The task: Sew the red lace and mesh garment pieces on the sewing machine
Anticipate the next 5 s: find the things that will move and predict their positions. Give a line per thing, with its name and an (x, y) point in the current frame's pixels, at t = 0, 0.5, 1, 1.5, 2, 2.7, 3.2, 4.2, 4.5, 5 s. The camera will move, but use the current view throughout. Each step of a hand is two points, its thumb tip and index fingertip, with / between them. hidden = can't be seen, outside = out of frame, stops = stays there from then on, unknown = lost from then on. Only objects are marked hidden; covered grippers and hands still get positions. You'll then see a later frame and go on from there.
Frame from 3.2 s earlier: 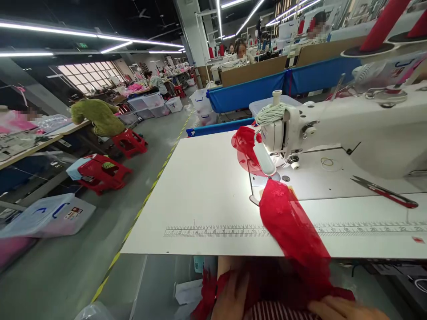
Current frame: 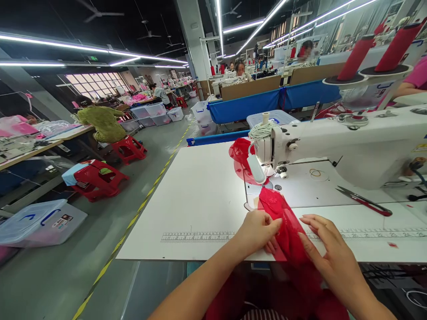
red lace and mesh piece: (284, 224) (288, 223) (289, 225) (292, 228) (292, 233) (282, 226) (276, 230) (277, 227) (274, 231) (276, 232)
left hand: (282, 222)/(273, 235) (284, 210)/(280, 220) (276, 228)/(274, 218) (278, 217)/(281, 220) (287, 216)/(288, 222) (276, 214)/(270, 197) (275, 219)/(265, 191) (267, 210)/(257, 200) (264, 207)/(256, 197) (264, 208)/(269, 203)
right hand: (304, 233)/(299, 221) (303, 223)/(288, 218) (308, 215)/(313, 216) (309, 224)/(306, 221) (314, 226)/(311, 231) (291, 225)/(289, 229) (277, 208)/(274, 208) (286, 211)/(279, 215) (271, 205)/(265, 212) (282, 214)/(274, 219)

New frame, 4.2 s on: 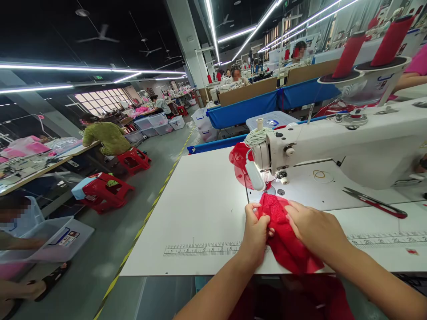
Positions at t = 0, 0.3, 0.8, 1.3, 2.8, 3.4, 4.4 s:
left hand: (270, 218)/(259, 208) (267, 215)/(259, 204) (267, 215)/(272, 210) (266, 216)/(275, 215) (267, 209)/(269, 198) (266, 208)/(269, 200) (269, 209)/(269, 196)
right hand: (291, 218)/(283, 222) (274, 212)/(269, 220) (287, 222)/(278, 227) (280, 209)/(269, 214) (284, 205)/(267, 200) stops

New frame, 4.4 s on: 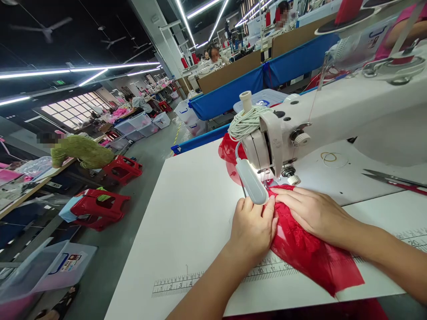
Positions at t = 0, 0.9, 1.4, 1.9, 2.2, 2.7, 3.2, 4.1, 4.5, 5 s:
red lace and mesh piece: (304, 243) (307, 239) (305, 239) (305, 237) (304, 234) (302, 233) (299, 234) (299, 232) (297, 231) (294, 227)
left hand: (277, 215)/(274, 197) (291, 229)/(275, 223) (302, 253)/(280, 207) (303, 248)/(281, 208) (295, 238)/(277, 204) (294, 236)/(278, 229) (300, 245)/(280, 209) (304, 251)/(283, 214) (304, 250)/(282, 211) (303, 251)/(280, 209)
right hand: (292, 203)/(271, 199) (302, 213)/(288, 221) (304, 213)/(299, 224) (305, 210)/(300, 221) (301, 206)/(295, 216) (295, 210)/(281, 210) (305, 216)/(297, 227) (303, 215)/(282, 214) (302, 214)/(280, 211) (298, 204)/(279, 204)

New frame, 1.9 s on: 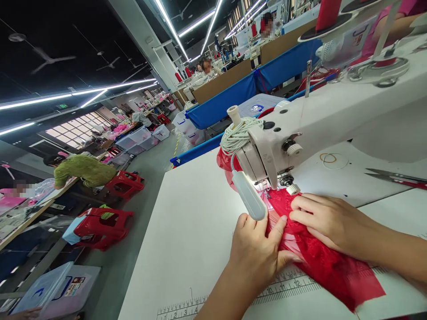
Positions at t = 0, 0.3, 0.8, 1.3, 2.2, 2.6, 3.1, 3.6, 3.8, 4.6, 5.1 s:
red lace and mesh piece: (314, 249) (312, 245) (310, 245) (307, 246) (307, 243) (305, 242) (301, 238) (303, 233) (299, 230) (293, 225) (291, 215)
left hand: (312, 263)/(285, 218) (303, 251)/(280, 213) (301, 249)/(284, 241) (309, 261)/(284, 219) (314, 267)/(287, 224) (314, 266)/(286, 221) (313, 266)/(284, 219) (294, 263)/(289, 276) (289, 257)/(288, 269) (298, 260)/(290, 264) (267, 214)/(277, 221)
right hand: (310, 217)/(306, 230) (306, 213)/(300, 225) (300, 219)/(285, 220) (312, 224)/(304, 237) (310, 223)/(287, 224) (309, 221)/(284, 220) (303, 212)/(282, 212) unknown

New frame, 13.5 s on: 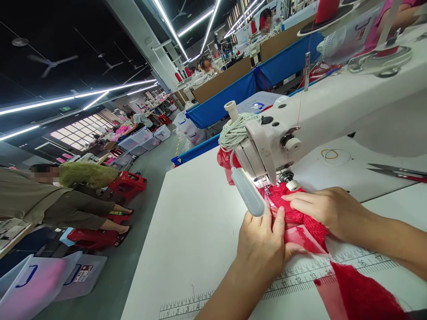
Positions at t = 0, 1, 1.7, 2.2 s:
left hand: (314, 250)/(281, 207) (301, 238)/(278, 207) (307, 243)/(276, 209) (305, 244)/(277, 208)

